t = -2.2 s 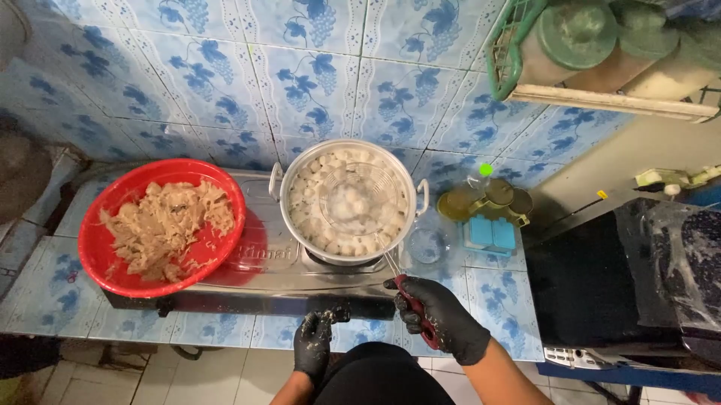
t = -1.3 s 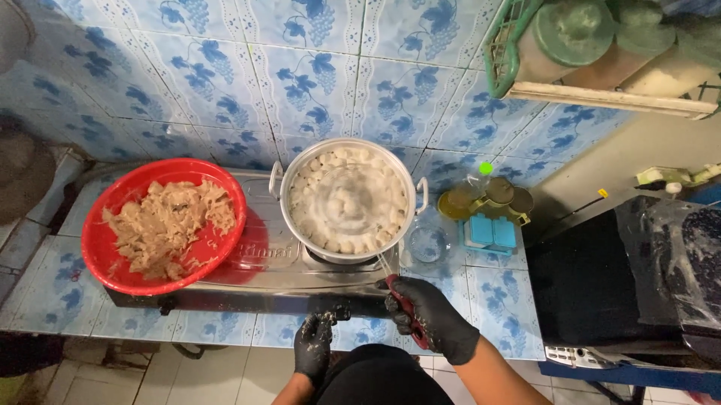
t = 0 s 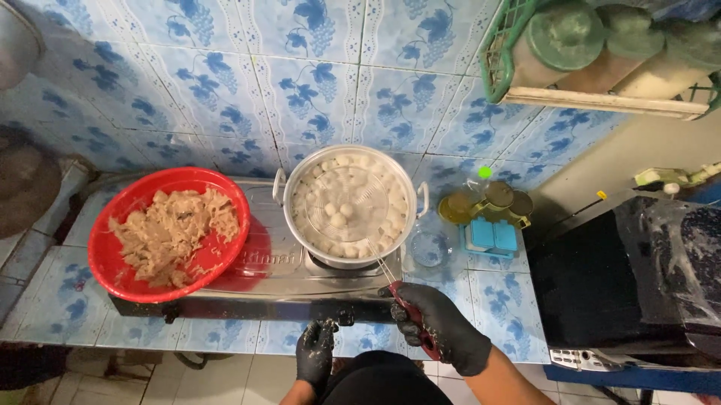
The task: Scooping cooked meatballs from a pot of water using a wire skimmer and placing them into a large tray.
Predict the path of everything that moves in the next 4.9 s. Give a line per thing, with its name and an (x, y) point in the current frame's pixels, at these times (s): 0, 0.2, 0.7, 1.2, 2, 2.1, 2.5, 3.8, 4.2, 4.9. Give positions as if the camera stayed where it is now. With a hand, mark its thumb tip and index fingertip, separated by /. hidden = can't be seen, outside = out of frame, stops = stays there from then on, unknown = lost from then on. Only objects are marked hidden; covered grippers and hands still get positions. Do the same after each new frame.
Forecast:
wire skimmer with red handle: (359, 227) (363, 211) (360, 227) (404, 246) outside outside outside outside (675, 343) (404, 210)
scoop of small meatballs: (338, 213) (345, 188) (344, 210) (391, 233) outside outside outside hidden hidden hidden
left hand: (330, 322)/(336, 333) (328, 323)/(336, 332) (330, 323)/(336, 332) (362, 332)/(367, 337) outside outside outside outside (455, 393)/outside (350, 349)/(357, 361)
right hand: (398, 285)/(385, 298) (404, 280)/(385, 290) (401, 298)/(404, 320) (454, 340)/(430, 345) outside outside outside outside outside (441, 295)/(440, 307)

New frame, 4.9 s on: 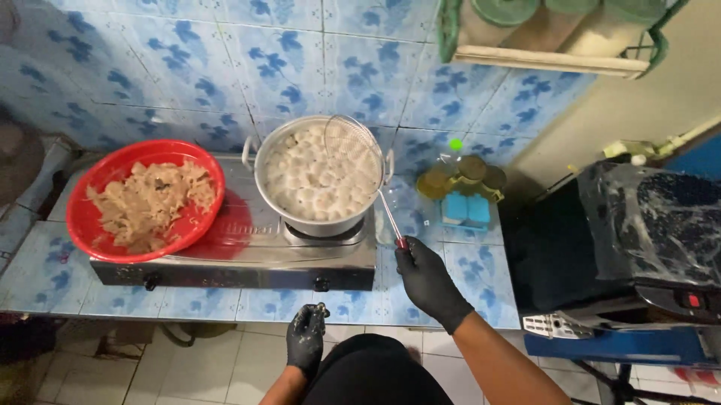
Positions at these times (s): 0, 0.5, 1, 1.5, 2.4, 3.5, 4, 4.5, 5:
wire skimmer with red handle: (364, 169) (346, 178) (355, 170) (358, 169) (360, 165) (342, 186) (345, 189) (347, 202) (382, 233)
scoop of small meatballs: hidden hidden (332, 170) (336, 175) (333, 171) (325, 174) (331, 178) (334, 204) (365, 224)
left hand: (321, 307)/(328, 318) (303, 305)/(309, 313) (298, 301)/(308, 309) (298, 301)/(308, 309) (301, 300)/(308, 309) (302, 299)/(309, 307) (306, 299)/(314, 309) (314, 306)/(322, 316) (351, 318)/(356, 324)
right hand: (398, 247)/(398, 259) (374, 227)/(384, 244) (384, 232)/(375, 234) (386, 222)/(395, 242) (390, 229)/(379, 227) (381, 234)/(364, 245) (387, 245)/(369, 253) (395, 272)/(375, 278) (431, 313)/(410, 321)

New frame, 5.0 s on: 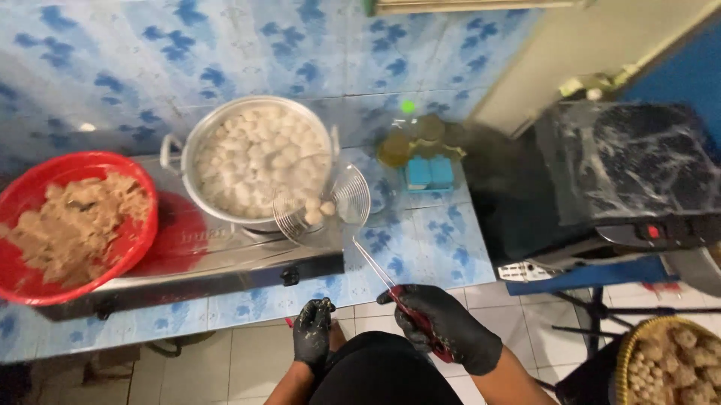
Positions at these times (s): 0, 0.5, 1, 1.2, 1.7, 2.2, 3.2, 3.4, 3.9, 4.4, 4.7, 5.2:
wire skimmer with red handle: (336, 218) (542, 302) outside outside outside outside (535, 231) (431, 190) (305, 145) (297, 159) (294, 155) (302, 149)
scoop of small meatballs: (318, 210) (518, 281) outside outside outside outside hidden hidden hidden hidden hidden hidden
left hand: (327, 304)/(333, 309) (422, 316)/(426, 316) (537, 366)/(536, 383) (547, 370)/(543, 392) (538, 365)/(530, 377) (537, 382)/(537, 367) (434, 327)/(438, 333) (394, 307)/(400, 316) (303, 282)/(310, 286) (291, 280)/(296, 288) (284, 285)/(294, 281) (279, 283)/(289, 289)
right hand: (398, 293)/(379, 303) outside outside outside outside outside (573, 345)/(546, 344) (489, 290)/(467, 289) (361, 212)/(366, 231) (338, 207)/(349, 227) (341, 211)/(333, 218) (346, 208)/(340, 212)

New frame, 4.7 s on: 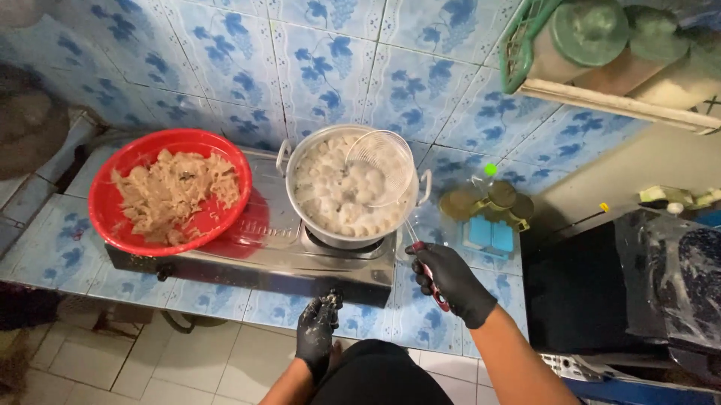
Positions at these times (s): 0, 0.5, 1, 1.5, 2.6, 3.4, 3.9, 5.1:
wire skimmer with red handle: (388, 187) (394, 183) (394, 181) (398, 182) (377, 192) (375, 202) (377, 198) (384, 194)
left hand: (333, 301)/(341, 300) (331, 298)/(337, 306) (326, 300)/(335, 301) (327, 301)/(333, 303) (327, 302)/(334, 308) (328, 307)/(334, 312) (334, 307)/(327, 318) (335, 308)/(328, 304)
right hand: (416, 249)/(405, 254) (420, 248)/(410, 249) (421, 254)/(410, 249) (421, 257)/(410, 252) (412, 260)/(401, 260) (404, 250)/(395, 261) (414, 267)/(407, 269) (423, 268)/(415, 270)

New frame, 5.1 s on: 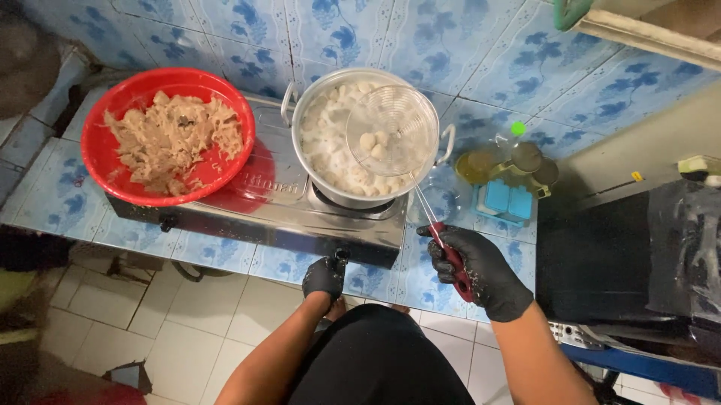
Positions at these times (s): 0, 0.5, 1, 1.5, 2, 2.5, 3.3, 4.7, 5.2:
wire skimmer with red handle: (401, 151) (414, 146) (420, 141) (421, 142) (422, 144) (422, 143) (421, 144) (474, 222) outside
scoop of small meatballs: (374, 143) (387, 137) (388, 134) (388, 134) (391, 136) (389, 136) (391, 136) (457, 209) outside
left hand: (342, 268)/(335, 263) (343, 264)/(337, 265) (343, 262)/(338, 268) (343, 264)/(338, 267) (344, 264)/(338, 267) (346, 261)/(340, 266) (349, 260)/(342, 266) (367, 289)/(373, 293) (461, 349)/(465, 352)
right hand: (438, 233)/(429, 235) (450, 230)/(437, 229) (453, 229)/(439, 228) (454, 228)/(439, 227) (455, 232)/(442, 232) (452, 229)/(436, 228) (453, 231)/(441, 231) (503, 338)/(474, 329) outside

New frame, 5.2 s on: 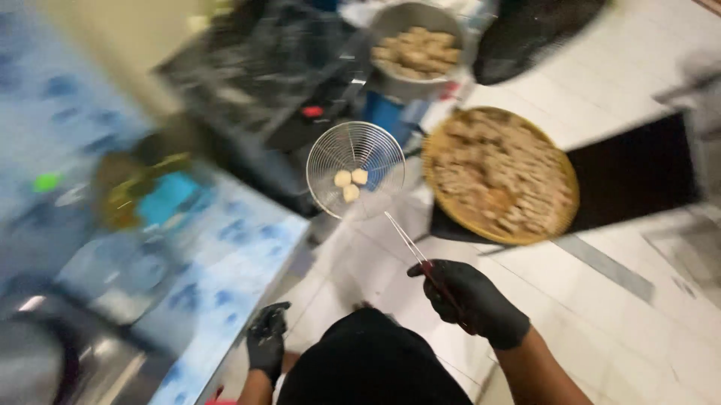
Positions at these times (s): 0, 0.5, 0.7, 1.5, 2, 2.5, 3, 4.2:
wire skimmer with red handle: (370, 189) (518, 202) (534, 206) (545, 145) (286, 137) outside outside outside
scoop of small meatballs: (350, 183) (515, 182) hidden hidden hidden hidden hidden hidden
left hand: (279, 311)/(288, 305) (332, 282)/(340, 281) (320, 285)/(327, 285) (310, 300)/(319, 294) (290, 339)/(297, 327) (186, 401)/(196, 388) outside outside
right hand: (433, 264)/(412, 275) (520, 238)/(507, 244) (521, 245)/(511, 247) (522, 206)/(505, 214) (363, 235)/(351, 250) (128, 359)/(111, 349) (41, 374)/(55, 381) (22, 389)/(29, 401)

